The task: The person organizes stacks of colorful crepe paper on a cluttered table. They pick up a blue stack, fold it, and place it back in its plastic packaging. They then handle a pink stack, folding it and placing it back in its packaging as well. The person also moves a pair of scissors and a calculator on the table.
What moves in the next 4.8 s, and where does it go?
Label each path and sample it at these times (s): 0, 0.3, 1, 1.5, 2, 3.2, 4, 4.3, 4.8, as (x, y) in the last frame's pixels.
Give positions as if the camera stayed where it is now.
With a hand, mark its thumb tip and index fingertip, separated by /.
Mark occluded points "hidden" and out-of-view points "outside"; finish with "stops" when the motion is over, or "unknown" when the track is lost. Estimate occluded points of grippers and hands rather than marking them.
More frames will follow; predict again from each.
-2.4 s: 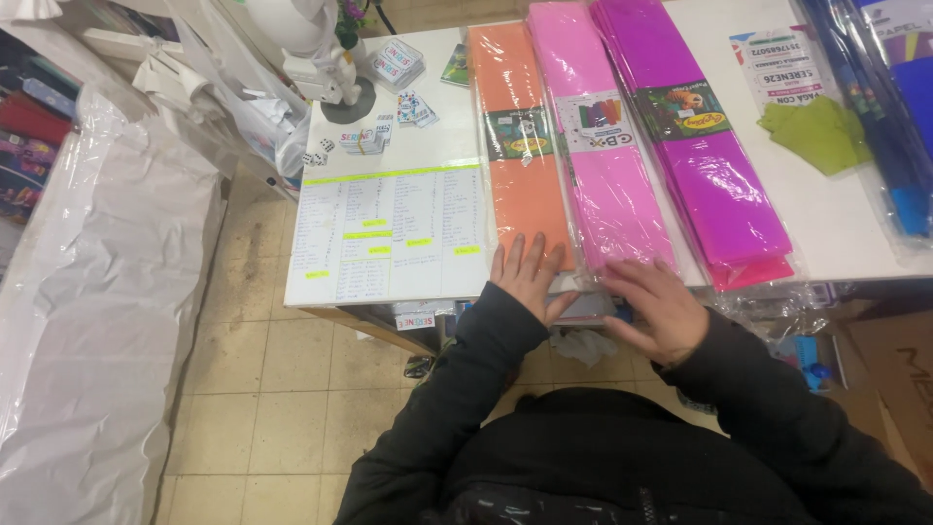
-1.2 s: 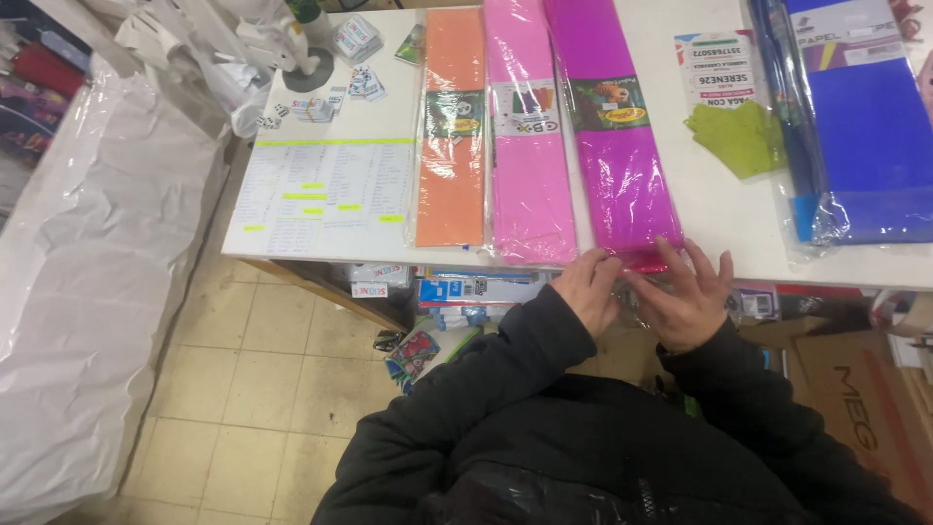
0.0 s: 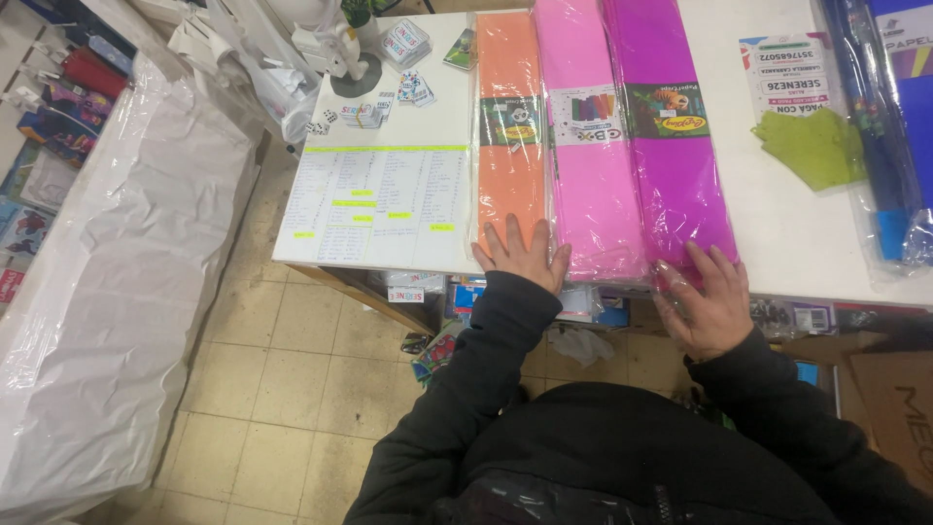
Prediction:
magenta crepe paper pack: (668, 124) (670, 124) (671, 123) (674, 123) (674, 122) (682, 125) (747, 124) (765, 128) (792, 131)
left hand: (566, 250)/(541, 224) (566, 249)/(539, 222) (566, 248)/(541, 222) (568, 248)/(541, 222) (569, 247)/(542, 220) (671, 315)/(674, 299) (763, 298)/(737, 241) (800, 310)/(770, 255) (833, 300)/(786, 232)
right hand: (660, 302)/(664, 266) (659, 304)/(662, 266) (660, 303)/(661, 264) (663, 303)/(662, 263) (668, 305)/(675, 263) (712, 272)/(708, 232) (768, 289)/(777, 239) (784, 278)/(792, 235) (806, 264)/(813, 237)

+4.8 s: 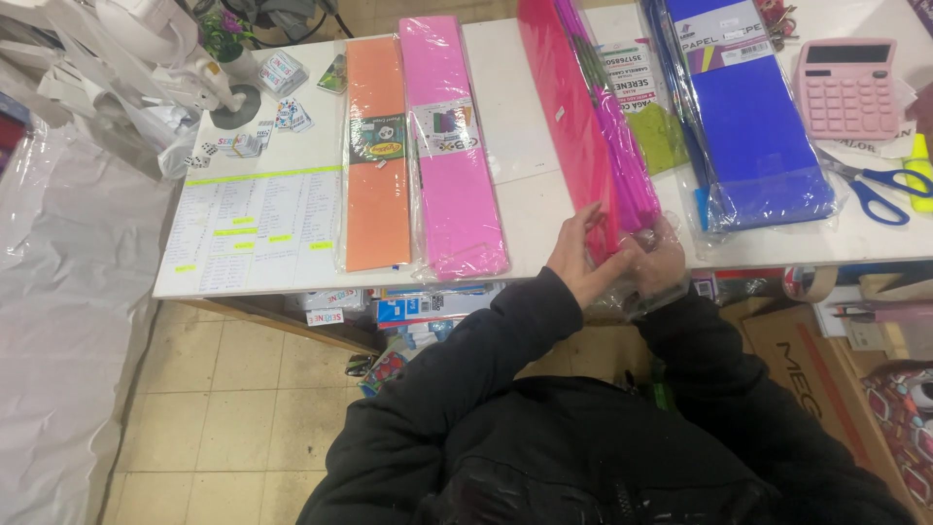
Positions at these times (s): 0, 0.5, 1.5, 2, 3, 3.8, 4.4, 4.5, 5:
magenta crepe paper pack: (586, 114) (573, 106) (573, 138) (587, 162) stops
left hand: (627, 256)/(593, 203) (605, 219)/(586, 211) (557, 140)/(597, 141) (551, 145)/(528, 132) (606, 261)/(618, 256) (625, 271)/(628, 259) (620, 261)/(623, 249) (613, 270)/(632, 256) (628, 269)/(628, 256)
right hand: (625, 229)/(631, 205) (607, 215)/(612, 194) (652, 271)/(675, 232) (656, 327)/(648, 290) (655, 325)/(655, 304) (681, 298)/(686, 281) (669, 301)/(668, 288) (674, 294)/(672, 281) (652, 321)/(651, 306)

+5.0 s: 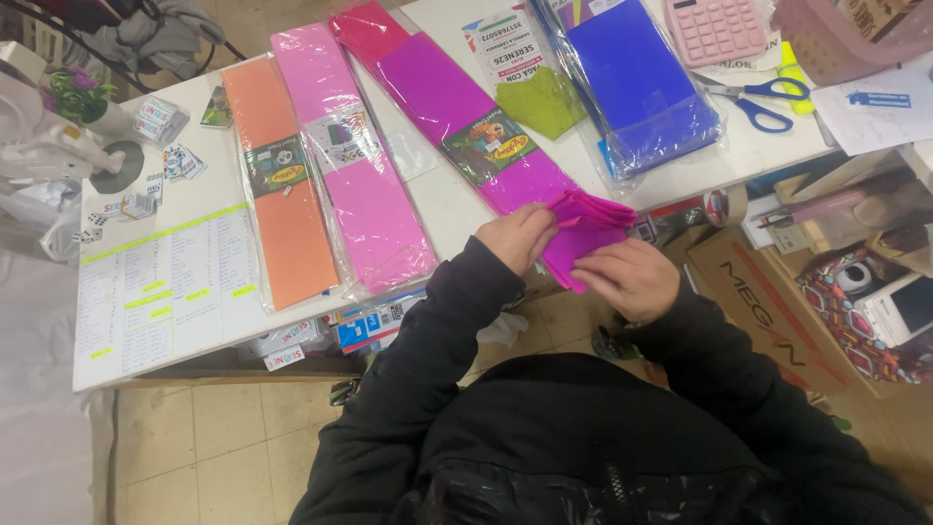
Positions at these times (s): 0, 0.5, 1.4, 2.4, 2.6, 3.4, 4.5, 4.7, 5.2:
magenta crepe paper pack: (480, 143) (479, 144) (480, 144) (480, 146) (482, 144) (479, 143) (481, 139) (481, 140) (460, 128)
left hand: (554, 233)/(550, 220) (546, 249)/(555, 234) (553, 240)/(549, 228) (554, 247)/(550, 227) (555, 242)/(552, 224) (551, 253)/(551, 229) (556, 253)/(551, 226) (552, 261)/(541, 239) (533, 282)/(532, 275)
right hand: (587, 277)/(581, 263) (582, 267)/(580, 251) (582, 260)/(581, 249) (580, 262)/(578, 250) (565, 291)/(574, 274) (577, 260)/(579, 252) (579, 298)/(586, 277) (593, 294)/(618, 291) (576, 241)/(561, 237)

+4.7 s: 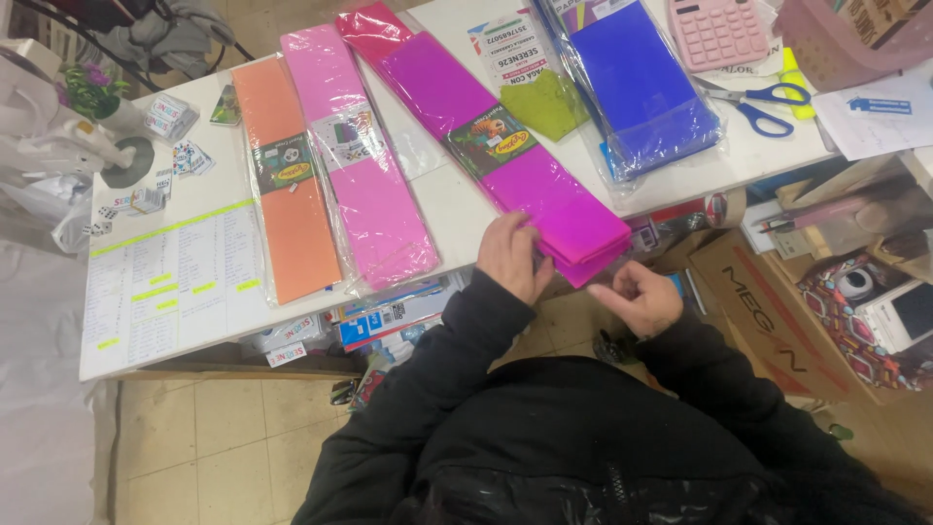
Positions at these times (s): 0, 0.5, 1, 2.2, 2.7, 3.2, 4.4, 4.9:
magenta crepe paper pack: (485, 140) (465, 128) (425, 117) (413, 102) (412, 105) (422, 101) stops
left hand: (553, 261)/(543, 238) (535, 281)/(533, 274) (487, 298)/(489, 298) (483, 235)/(477, 207) (479, 232)/(482, 216) (475, 227)/(467, 206) (494, 283)/(488, 249) (495, 283)/(487, 241)
right hand: (594, 295)/(618, 293) (577, 242)/(563, 238) (535, 293)/(525, 242) (513, 287)/(506, 278) (510, 262)/(496, 235) (517, 243)/(508, 225) (502, 235)/(491, 220) (494, 236)/(485, 223)

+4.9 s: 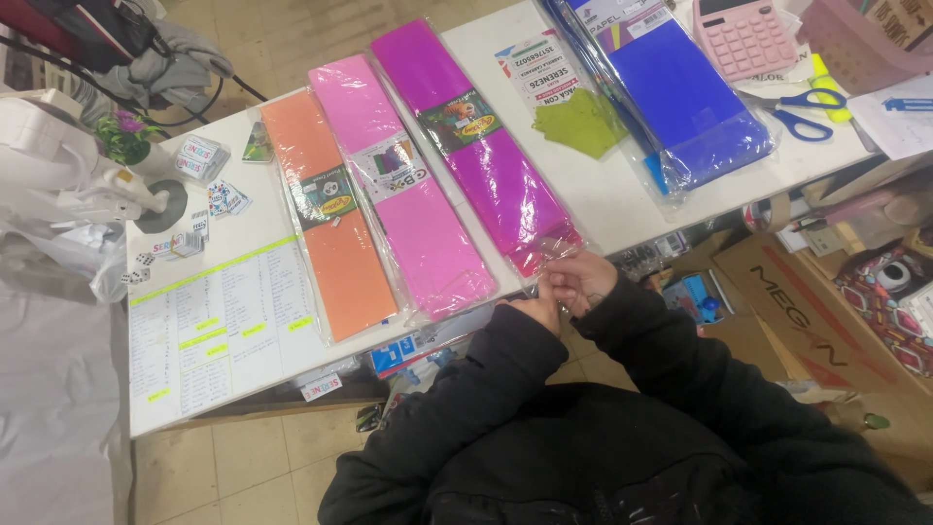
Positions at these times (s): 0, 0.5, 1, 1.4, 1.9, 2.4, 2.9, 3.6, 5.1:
blue-handled scissors: (786, 106) (786, 106) (786, 106) (786, 106) (786, 106) (786, 106) (786, 106) (789, 114) (872, 180)
roll of clear tape: (776, 211) (776, 211) (776, 211) (776, 211) (776, 211) (776, 211) (776, 211) (762, 240) (814, 286)
left hand: (548, 307)/(536, 265) (555, 305)/(537, 262) (540, 305)/(531, 271) (542, 318)/(547, 307) (547, 325)/(555, 314) (556, 331)/(564, 321) (588, 397)/(603, 388) (759, 274)/(739, 247) (792, 257)/(786, 253)
right hand: (549, 261)/(537, 248) (549, 256)/(540, 253) (549, 265)/(525, 249) (556, 265)/(538, 252) (554, 266)/(539, 252) (558, 266)/(543, 255) (616, 322)/(608, 319) (819, 133)/(816, 115) (903, 231)/(904, 214)

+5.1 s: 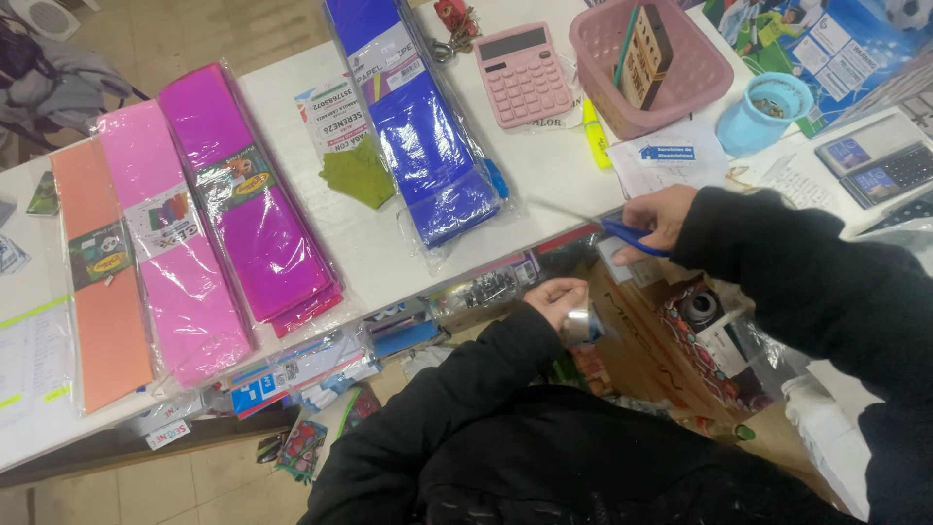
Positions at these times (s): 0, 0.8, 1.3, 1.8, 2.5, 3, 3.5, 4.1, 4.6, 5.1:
blue-handled scissors: (605, 226) (565, 208) (552, 238) (560, 232) (559, 223) (557, 168) (554, 151) (559, 166) stops
roll of clear tape: (579, 324) (557, 322) (551, 298) (549, 297) (542, 273) (536, 262) hidden hidden hidden hidden
small strip of clear tape: hidden hidden hidden hidden hidden hidden hidden (581, 240) (481, 299) (358, 292)
left hand: (580, 292)/(583, 286) (563, 306)/(560, 285) (556, 292)/(551, 265) (553, 289)/(546, 261) (553, 284)/(530, 264) (544, 281)/(532, 276) (579, 246)/(560, 243) (568, 243)/(582, 244) (449, 332)/(458, 322) (311, 357)/(303, 340)
right hand: (630, 275)/(645, 255) (565, 238)/(571, 214) (555, 265)/(567, 249) (550, 269)/(558, 252) (549, 246)/(559, 229) (546, 200)/(577, 185) (571, 163)/(576, 158) (632, 213)/(629, 237) (487, 307)/(488, 302) (389, 321)/(360, 295)

